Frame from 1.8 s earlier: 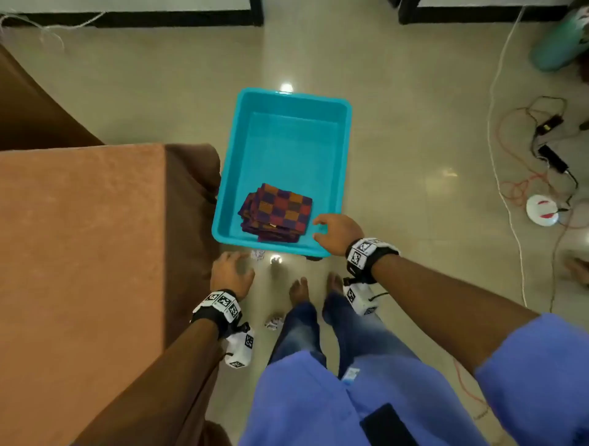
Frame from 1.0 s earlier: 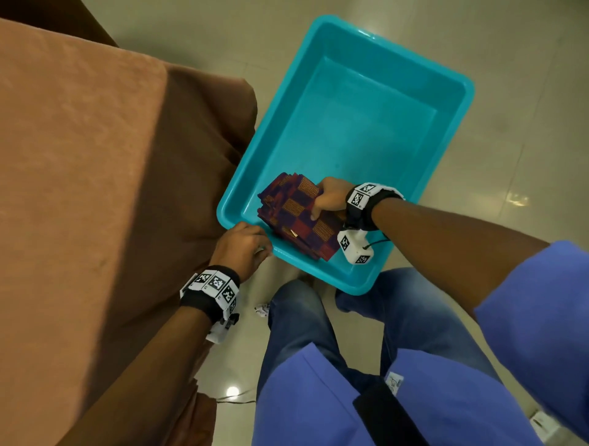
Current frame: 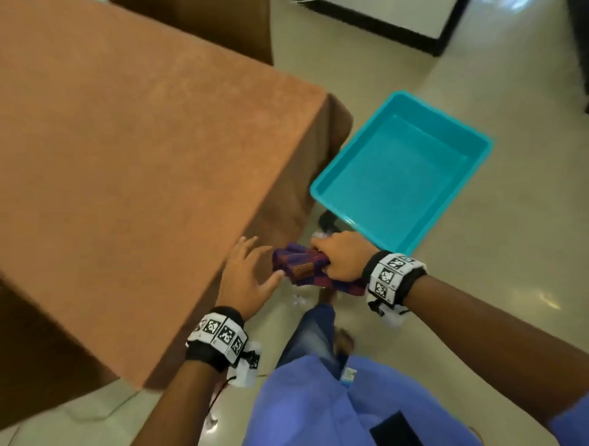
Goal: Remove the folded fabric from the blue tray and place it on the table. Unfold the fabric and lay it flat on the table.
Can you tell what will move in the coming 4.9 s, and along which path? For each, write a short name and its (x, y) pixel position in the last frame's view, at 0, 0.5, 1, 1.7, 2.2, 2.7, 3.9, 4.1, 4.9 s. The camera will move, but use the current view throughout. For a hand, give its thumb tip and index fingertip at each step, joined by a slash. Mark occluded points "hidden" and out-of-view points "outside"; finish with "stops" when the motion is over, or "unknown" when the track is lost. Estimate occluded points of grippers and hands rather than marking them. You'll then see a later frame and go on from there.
stack of folded checkered cloths: (311, 267) (195, 371) outside outside outside outside (39, 102) (4, 96) outside
left hand: (282, 275)/(270, 250) (162, 398)/(145, 363) outside outside outside outside outside/(8, 144) outside/(6, 142) outside
right hand: (324, 269)/(319, 256) (206, 369)/(197, 347) outside outside outside outside (64, 109)/(90, 108) (35, 106)/(52, 98) outside

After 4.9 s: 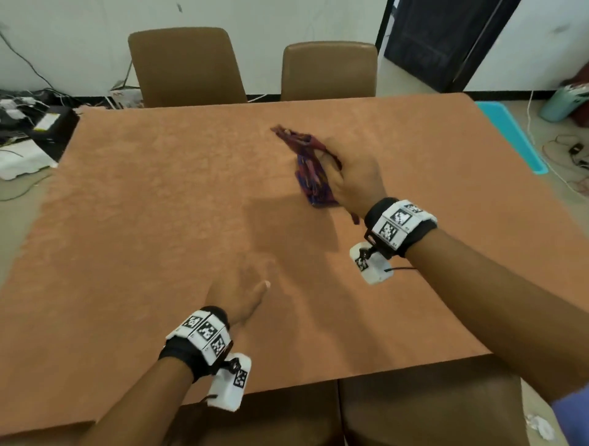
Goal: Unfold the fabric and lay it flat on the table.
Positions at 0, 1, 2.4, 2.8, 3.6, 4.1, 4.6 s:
purple checkered cloth: (308, 147) (233, 310) (124, 284) (125, 304) (110, 306) (243, 297) (249, 295)
left hand: (267, 284)/(247, 251) (202, 341)/(176, 304) (48, 307)/(65, 304) (85, 372)/(79, 356) (111, 352)/(117, 348) (239, 323)/(228, 305) (183, 311)/(167, 294)
right hand: (322, 152)/(315, 145) (278, 301)/(272, 278) (99, 205)/(74, 192) (182, 301)/(148, 288) (174, 269)/(166, 271) (337, 264)/(327, 273) (225, 262)/(191, 257)

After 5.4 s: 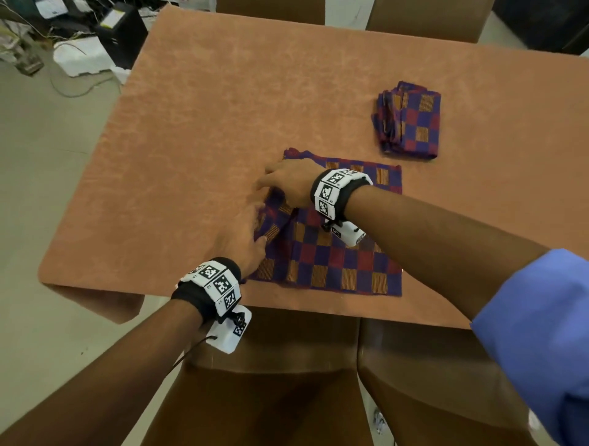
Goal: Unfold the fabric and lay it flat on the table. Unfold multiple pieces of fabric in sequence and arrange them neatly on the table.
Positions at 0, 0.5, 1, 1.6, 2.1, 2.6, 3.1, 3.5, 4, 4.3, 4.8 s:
purple checkered cloth: (327, 235) (266, 230) (233, 229) (217, 221) (223, 206) stops
purple checkered cloth: hidden hidden hidden hidden hidden (442, 83) (346, 211) (159, 380) outside outside outside
left hand: (265, 234)/(264, 206) (164, 217)/(154, 206) (122, 229)/(108, 215) (295, 219)/(293, 186) (327, 231)/(328, 190) (327, 231)/(327, 190) (329, 208)/(323, 163) (103, 355)/(132, 358) outside outside outside
right hand: (287, 194)/(262, 187) (183, 161)/(175, 158) (180, 182)/(173, 171) (315, 160)/(311, 145) (398, 151)/(405, 146) (456, 110)/(448, 112) (372, 195)/(359, 191) (143, 327)/(141, 288) outside outside outside

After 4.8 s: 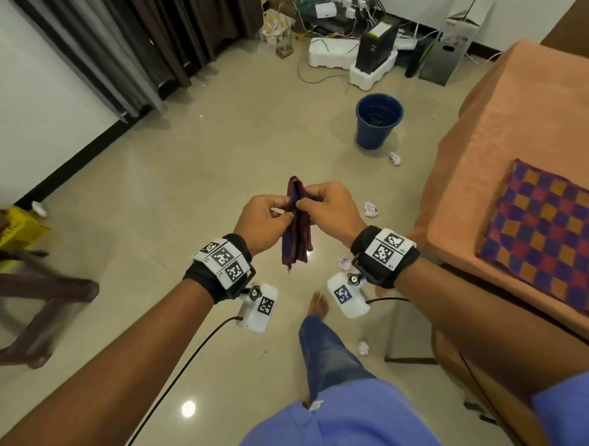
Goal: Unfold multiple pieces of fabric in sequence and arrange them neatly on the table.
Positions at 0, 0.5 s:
purple checkered cloth: (296, 223) (350, 109)
left hand: (289, 214)/(305, 204) (321, 105)/(328, 104)
right hand: (302, 203)/(292, 207) (360, 90)/(346, 89)

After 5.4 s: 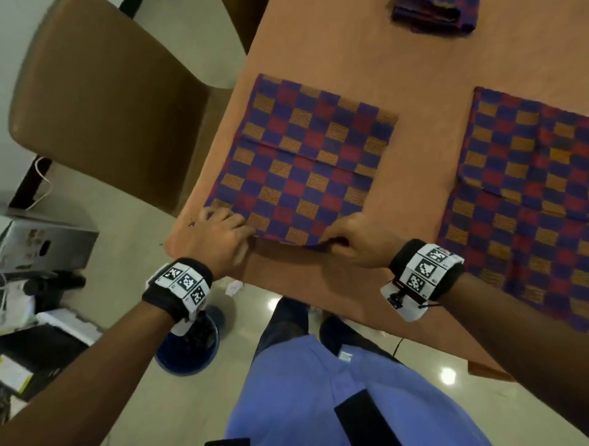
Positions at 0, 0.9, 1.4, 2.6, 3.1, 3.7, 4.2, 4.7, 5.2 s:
purple checkered cloth: (302, 164) (299, 183) (301, 177) (299, 174) (303, 143) (301, 149) (298, 138) stops
purple checkered cloth: hidden hidden hidden hidden hidden hidden hidden outside (503, 68)
left hand: (242, 245)/(246, 237) (304, 194)/(306, 157) (306, 176)/(304, 148) (308, 89)/(305, 83) (300, 38)/(304, 20) (328, 89)/(329, 48) (343, 110)/(354, 71) (343, 109)/(354, 69) (467, 76)/(437, 55)
right hand: (330, 244)/(316, 243) (382, 110)/(389, 84) (394, 102)/(391, 95) (356, 76)/(347, 66) (384, 43)/(374, 32) (372, 77)/(367, 69) (422, 3)/(430, 2) outside outside/(580, 18)

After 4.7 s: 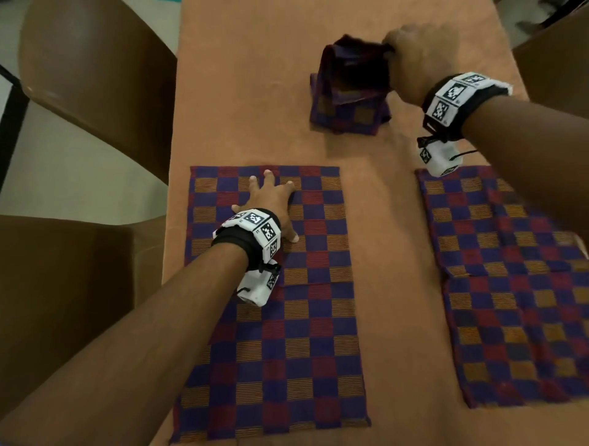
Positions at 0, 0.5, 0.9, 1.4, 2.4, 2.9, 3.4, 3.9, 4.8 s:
purple checkered cloth: (354, 70) (466, 197) outside outside outside outside outside outside outside
left hand: (299, 241)/(292, 188) (438, 221)/(385, 183) outside outside outside outside outside outside outside
right hand: (389, 53)/(391, 53) (542, 150)/(523, 142) outside outside outside outside outside outside outside

